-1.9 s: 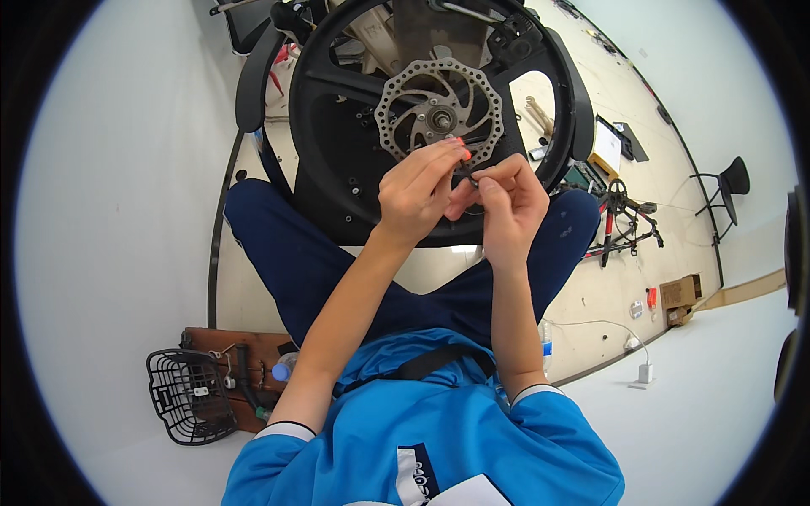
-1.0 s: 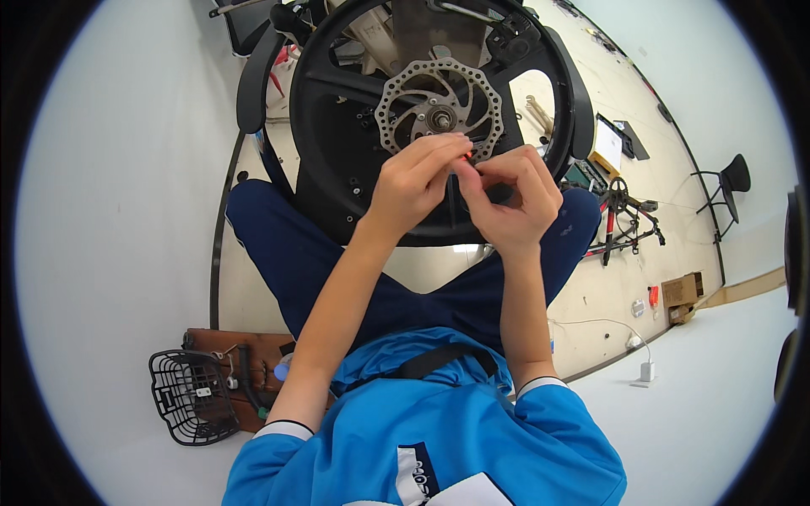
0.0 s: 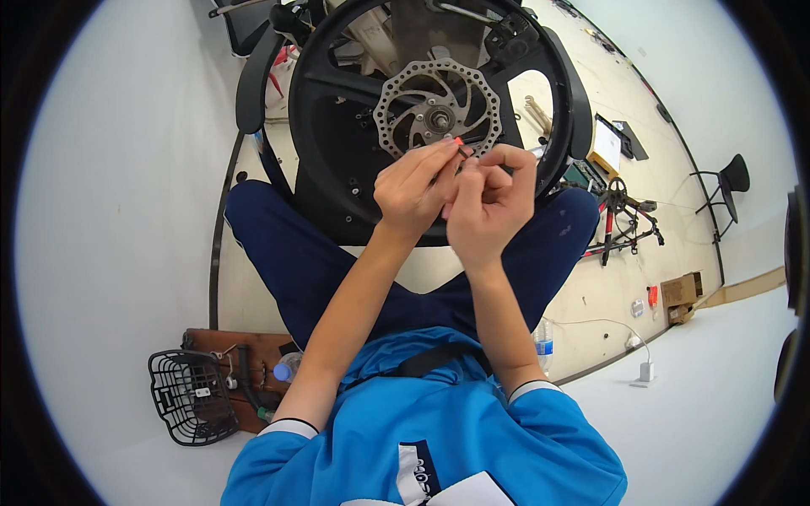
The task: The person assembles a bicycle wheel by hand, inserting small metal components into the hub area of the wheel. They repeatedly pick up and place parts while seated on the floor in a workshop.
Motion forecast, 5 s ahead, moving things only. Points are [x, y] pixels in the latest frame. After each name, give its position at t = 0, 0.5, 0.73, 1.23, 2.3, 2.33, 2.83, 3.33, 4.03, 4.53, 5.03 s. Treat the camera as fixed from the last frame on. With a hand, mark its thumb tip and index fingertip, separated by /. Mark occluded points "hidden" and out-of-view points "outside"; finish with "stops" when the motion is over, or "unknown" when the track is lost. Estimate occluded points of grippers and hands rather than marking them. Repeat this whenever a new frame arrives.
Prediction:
long black hex key: [466, 152] [455, 163] [451, 161] [461, 139] [461, 126] [465, 129] [471, 150] [471, 135] [442, 164] [458, 153] [457, 117]
left hand: [454, 156]/[454, 140] [442, 157]/[450, 149] [447, 158]/[448, 148] [449, 147]/[447, 137] [447, 146]/[444, 132] [447, 146]/[444, 132] [442, 157]/[446, 139] [442, 143]/[446, 134] [435, 144]/[447, 133] [428, 144]/[437, 134] [446, 142]/[441, 139]
right hand: [466, 158]/[477, 165] [459, 197]/[456, 177] [445, 187]/[457, 178] [468, 134]/[486, 144] [470, 112]/[490, 98] [477, 112]/[497, 98] [498, 160]/[487, 149] [506, 141]/[490, 130] [433, 196]/[440, 181] [479, 177]/[478, 165] [476, 100]/[469, 90]

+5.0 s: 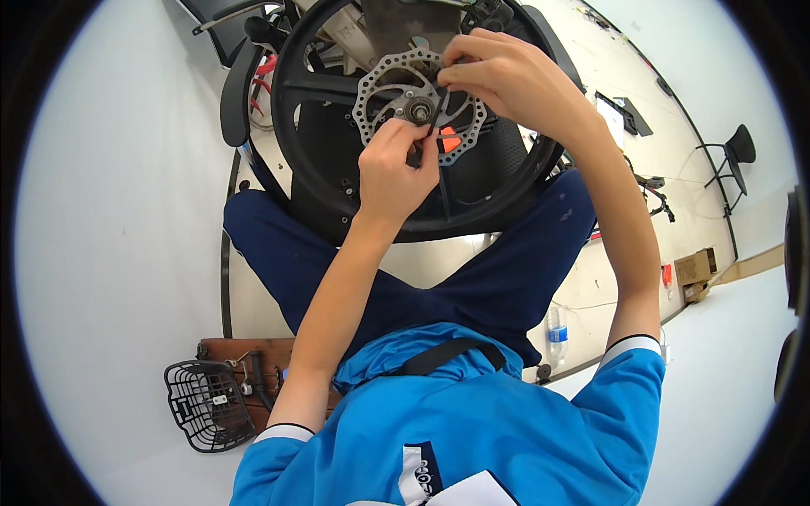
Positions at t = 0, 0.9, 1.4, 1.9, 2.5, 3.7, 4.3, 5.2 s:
long black hex key: [439, 106] [443, 160] [436, 158] [410, 145] [410, 136] [427, 91] [412, 107] [389, 132]
left hand: [432, 133]/[427, 131] [422, 132]/[429, 121] [422, 136]/[425, 124] [402, 148]/[394, 140] [399, 124]/[398, 118] [428, 62]/[428, 42] [493, 150]/[511, 132] [358, 148]/[369, 140]
right hand: [456, 87]/[448, 78] [451, 191]/[456, 184] [434, 196]/[437, 190] [381, 201]/[373, 192] [411, 159]/[421, 145] [423, 130]/[429, 138] [467, 173]/[468, 173] [412, 143]/[415, 132]

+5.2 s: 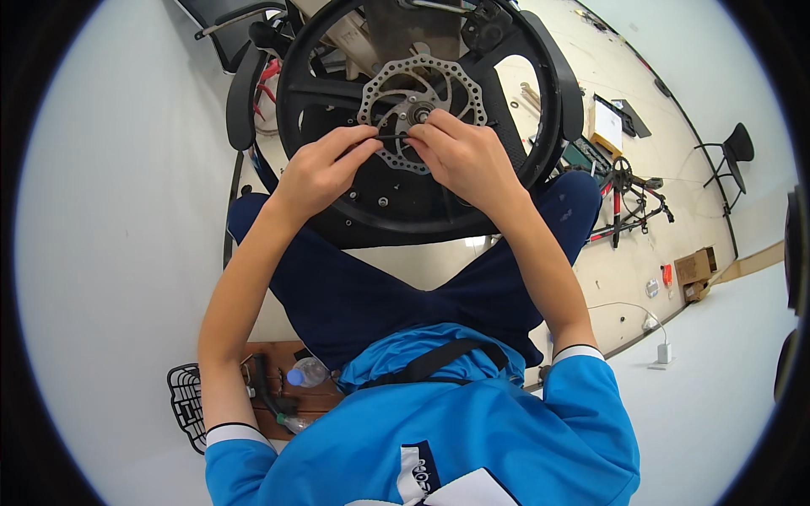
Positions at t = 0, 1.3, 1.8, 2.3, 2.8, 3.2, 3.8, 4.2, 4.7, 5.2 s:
long black hex key: [392, 137] [463, 116] [447, 97] [458, 114] [420, 166] [416, 149] [420, 138] [421, 139] [393, 127] [396, 122]
left hand: [363, 153]/[374, 144] [427, 149]/[435, 133] [433, 138]/[430, 136] [431, 138]/[430, 134] [420, 143]/[430, 127] [405, 151]/[411, 139] [398, 144]/[408, 136] [396, 138]/[389, 130] [370, 119]/[370, 105] [366, 73]/[374, 67]
right hand: [415, 147]/[417, 137] [443, 112]/[450, 129] [454, 95]/[459, 56] [479, 90]/[487, 88] [409, 201]/[408, 200] [371, 173]/[364, 183] [436, 196]/[426, 199] [445, 200]/[435, 204] [430, 131]/[426, 122] [416, 142]/[423, 125]

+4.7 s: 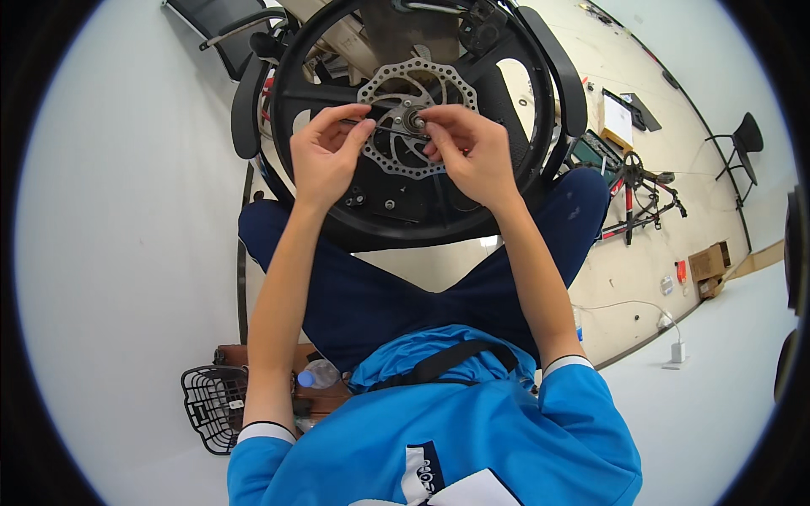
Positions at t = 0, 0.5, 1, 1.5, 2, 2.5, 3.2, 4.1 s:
black bicycle wheel with silver brake disc: [416, 121] [415, 120] [413, 121] [416, 123] [413, 143] [415, 137] [410, 66] [416, 110]
long black hex key: [392, 130] [395, 126] [394, 121] [397, 128] [395, 143] [384, 134] [372, 51] [498, 148]
left hand: [370, 123]/[369, 110] [362, 78]/[369, 72] [381, 79]/[387, 75] [373, 107]/[381, 105] [380, 112]/[381, 104] [347, 126]/[378, 139] [324, 49]/[369, 64] [353, 140]/[364, 144]
right hand: [430, 133]/[425, 124] [416, 144]/[423, 126] [414, 143]/[422, 128] [419, 144]/[423, 140] [413, 160]/[422, 155] [403, 154]/[407, 142] [401, 80]/[408, 70] [482, 163]/[486, 166]

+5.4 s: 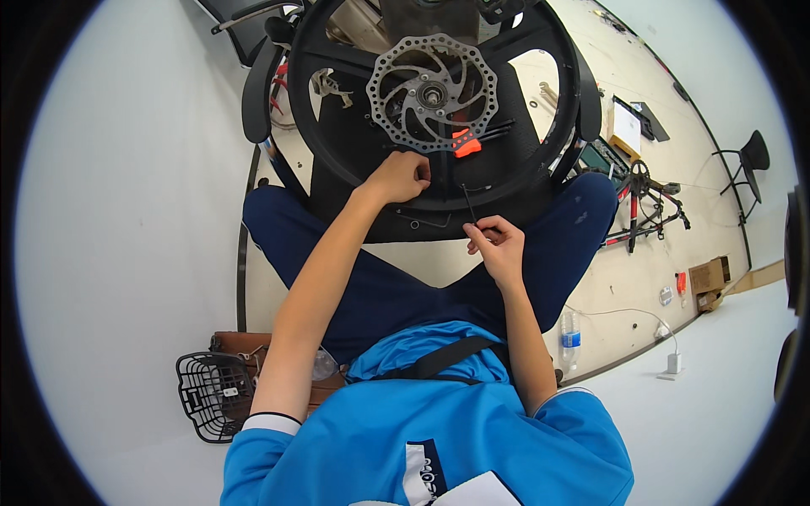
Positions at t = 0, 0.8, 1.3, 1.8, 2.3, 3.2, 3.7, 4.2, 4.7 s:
long black hex key: [470, 206] [485, 197] [484, 199] [481, 205] [509, 210] [485, 242] [510, 260] [466, 260] [479, 242]
small metal rotor bolt: hidden hidden hidden hidden hidden [405, 169] [461, 245] [460, 258] [472, 240]
left hand: [424, 186]/[420, 179] [423, 201]/[422, 199] [393, 167]/[394, 162] [382, 164]/[382, 154] [440, 162]/[444, 147] [400, 172]/[395, 163] [452, 248]/[452, 237] [454, 259]/[456, 250] [464, 245]/[467, 235]
right hand: [466, 228]/[472, 230] [468, 222]/[471, 227] [468, 220]/[471, 224] [472, 221]/[476, 225] [500, 218]/[502, 224] [470, 237]/[467, 232] [489, 237]/[472, 244] [463, 266]/[469, 267] [480, 246]/[479, 249]

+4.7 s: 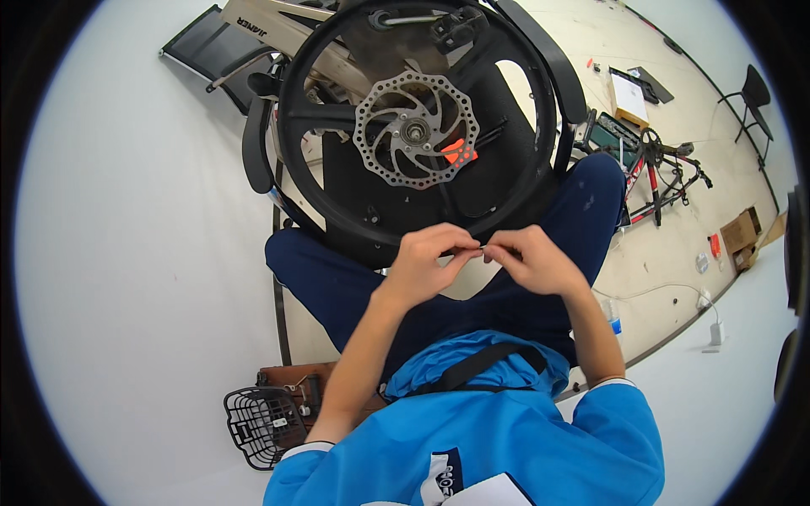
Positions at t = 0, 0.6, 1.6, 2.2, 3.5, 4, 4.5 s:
long black hex key: [489, 248] [455, 119] hidden hidden [434, 95] [427, 60] [434, 80]
small metal rotor bolt: [481, 248] [450, 126] hidden hidden hidden [415, 102] [426, 111]
left hand: [473, 254]/[474, 244] [443, 133]/[448, 114] [430, 141]/[441, 116] [425, 144]/[429, 128] [417, 116]/[414, 97] [408, 109]/[410, 92] [420, 115]/[421, 98]
right hand: [489, 252]/[490, 255] [475, 142]/[472, 127] [465, 142]/[463, 145] [444, 147]/[439, 142] [426, 109]/[424, 99] [423, 83]/[423, 76] [433, 97]/[431, 88]

